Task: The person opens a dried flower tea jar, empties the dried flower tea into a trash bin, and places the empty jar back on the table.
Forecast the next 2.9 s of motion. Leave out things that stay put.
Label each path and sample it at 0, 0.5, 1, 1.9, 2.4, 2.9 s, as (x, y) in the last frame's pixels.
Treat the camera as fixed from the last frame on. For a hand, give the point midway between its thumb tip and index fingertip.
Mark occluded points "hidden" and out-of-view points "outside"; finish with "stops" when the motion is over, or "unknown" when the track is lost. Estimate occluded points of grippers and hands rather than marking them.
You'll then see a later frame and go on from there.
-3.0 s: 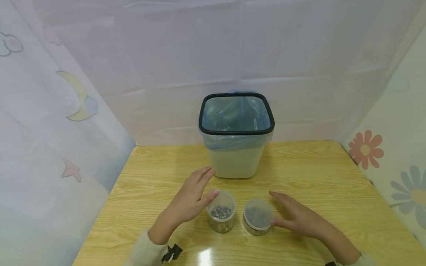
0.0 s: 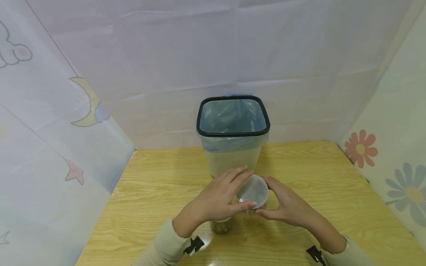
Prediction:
left hand: (259, 188) (263, 192) (266, 193) (273, 194) (273, 192) (271, 189)

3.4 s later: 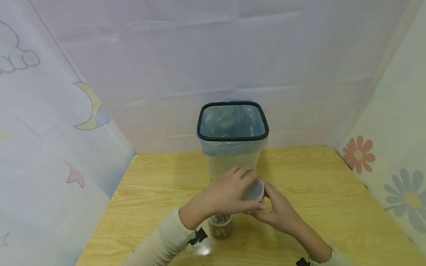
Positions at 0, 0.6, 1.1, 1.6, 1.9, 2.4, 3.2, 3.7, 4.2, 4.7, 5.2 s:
left hand: (268, 193) (265, 197) (267, 196) (267, 192) (268, 191) (265, 193) (266, 195) (268, 193) (265, 196) stops

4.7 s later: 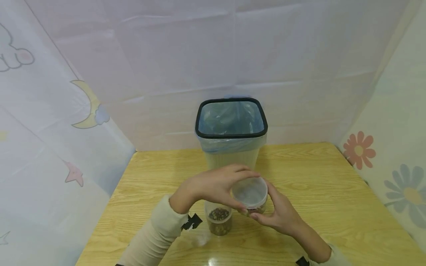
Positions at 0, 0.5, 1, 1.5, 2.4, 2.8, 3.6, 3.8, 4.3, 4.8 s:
left hand: (258, 194) (261, 194) (263, 191) (265, 192) (264, 197) (264, 193) (262, 200) (263, 199) (266, 194) (267, 190)

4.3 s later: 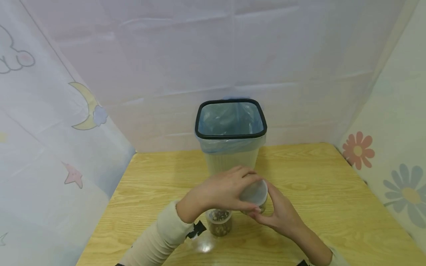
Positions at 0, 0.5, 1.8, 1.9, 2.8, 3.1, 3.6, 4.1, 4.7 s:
round translucent jar lid: (252, 192) (253, 188) (250, 191) (250, 191) (250, 189) (250, 188) (247, 186) (242, 185) (233, 183)
left hand: (266, 195) (267, 191) (265, 195) (265, 195) (266, 192) (265, 191) (263, 189) (258, 187) (249, 184)

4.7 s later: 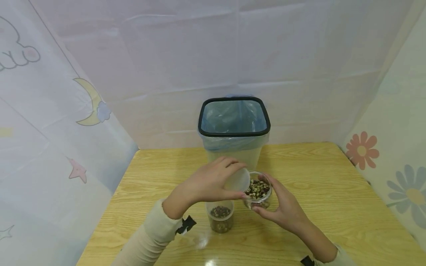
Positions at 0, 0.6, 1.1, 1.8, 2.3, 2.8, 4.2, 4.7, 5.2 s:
short clear plastic flower tea jar: (257, 193) (259, 190) (265, 187) (270, 184) (274, 179) (278, 173) (289, 158) (290, 153) (289, 148)
round translucent jar lid: (236, 181) (226, 181) (217, 181) (204, 183) (194, 187) (187, 191) (179, 205) (182, 210) (180, 211)
left hand: (252, 182) (243, 182) (233, 182) (218, 183) (207, 184) (199, 190) (192, 204) (194, 209) (194, 212)
right hand: (261, 190) (265, 189) (270, 187) (276, 184) (279, 180) (284, 174) (295, 161) (296, 156) (295, 149)

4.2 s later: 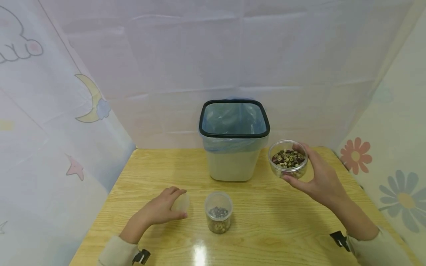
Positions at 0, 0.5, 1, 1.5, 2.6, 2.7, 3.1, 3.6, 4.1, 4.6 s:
short clear plastic flower tea jar: (288, 160) (289, 155) (289, 150) (290, 145) (288, 134) (287, 133) (287, 127) (284, 123) (284, 118) (282, 113)
round translucent jar lid: (178, 204) (181, 209) (179, 211) stops
left hand: (191, 203) (192, 209) (192, 212) (192, 213) (191, 215) (191, 215) (192, 211) (192, 187) (195, 165) (200, 149)
right hand: (294, 163) (295, 158) (294, 151) (297, 147) (295, 136) (294, 135) (294, 128) (291, 123) (290, 118) (287, 113)

